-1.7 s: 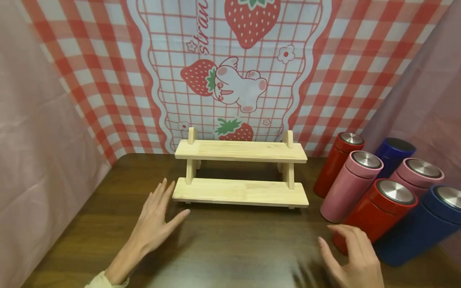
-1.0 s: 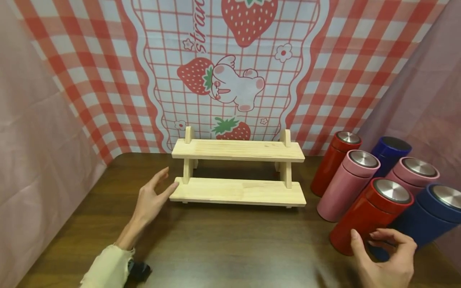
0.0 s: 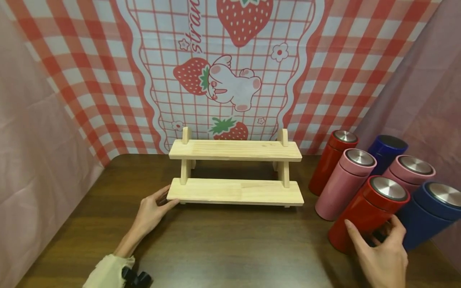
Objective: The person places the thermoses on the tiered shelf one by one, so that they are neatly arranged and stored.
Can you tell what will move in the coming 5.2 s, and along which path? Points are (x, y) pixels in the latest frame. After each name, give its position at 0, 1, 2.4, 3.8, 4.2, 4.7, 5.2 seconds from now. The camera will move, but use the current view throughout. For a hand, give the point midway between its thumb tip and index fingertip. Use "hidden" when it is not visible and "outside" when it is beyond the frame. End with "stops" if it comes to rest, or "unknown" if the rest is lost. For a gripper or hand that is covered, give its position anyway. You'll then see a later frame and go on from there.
red thermos with steel lid: (368, 214) (358, 209) (307, 179) (263, 161) (255, 156) (246, 150) (237, 140)
right hand: (369, 215) (358, 212) (309, 183) (267, 161) (259, 156) (250, 149) (241, 140)

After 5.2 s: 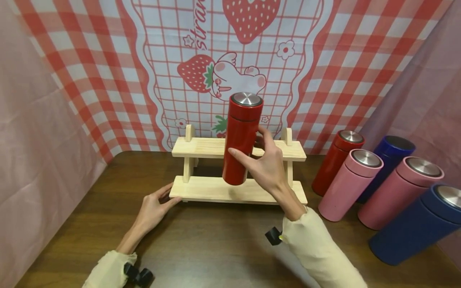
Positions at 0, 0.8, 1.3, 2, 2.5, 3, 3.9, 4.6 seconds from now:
red thermos with steel lid: (241, 138) (234, 129) (231, 124) (225, 119) (220, 115) (215, 110) (205, 112) (203, 112)
right hand: (245, 138) (238, 128) (235, 122) (229, 118) (224, 113) (220, 108) (210, 108) (208, 110)

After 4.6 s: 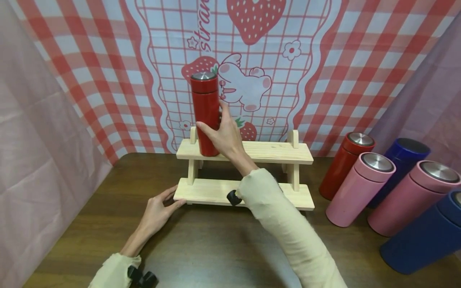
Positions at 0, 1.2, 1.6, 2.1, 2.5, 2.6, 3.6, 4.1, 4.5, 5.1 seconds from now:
right hand: (212, 112) (250, 143) (264, 152) (278, 161) (292, 170) (294, 171) (324, 190) (349, 200) (359, 210) (394, 232)

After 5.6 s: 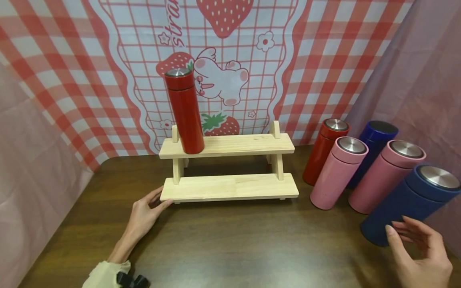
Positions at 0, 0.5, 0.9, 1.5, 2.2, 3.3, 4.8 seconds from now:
matte navy thermos with steel lid: (409, 205) (409, 205) (409, 205) (407, 205) (406, 206) (355, 186) (296, 160)
right hand: (399, 219) (418, 217) (416, 213) (411, 209) (412, 208) (356, 196) (301, 166)

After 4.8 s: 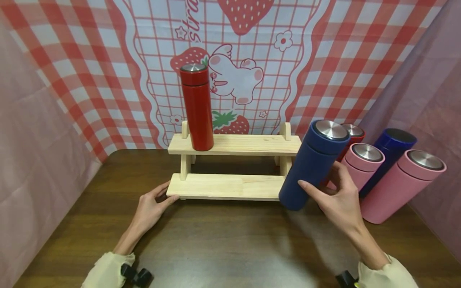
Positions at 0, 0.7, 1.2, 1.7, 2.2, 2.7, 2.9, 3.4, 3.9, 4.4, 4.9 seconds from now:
matte navy thermos with steel lid: (313, 165) (296, 147) (281, 138) (273, 131) (262, 121) (253, 114) (250, 112) (245, 109) (242, 107) (237, 107) (236, 106)
right hand: (314, 171) (298, 153) (284, 144) (275, 136) (265, 127) (256, 119) (254, 117) (250, 113) (246, 111) (242, 110) (242, 110)

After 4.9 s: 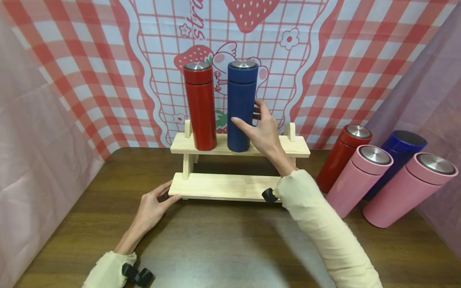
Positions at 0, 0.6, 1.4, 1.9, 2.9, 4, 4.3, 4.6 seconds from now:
right hand: (246, 110) (259, 130) (283, 156) (302, 170) (340, 195) (364, 197) (359, 191) (355, 189)

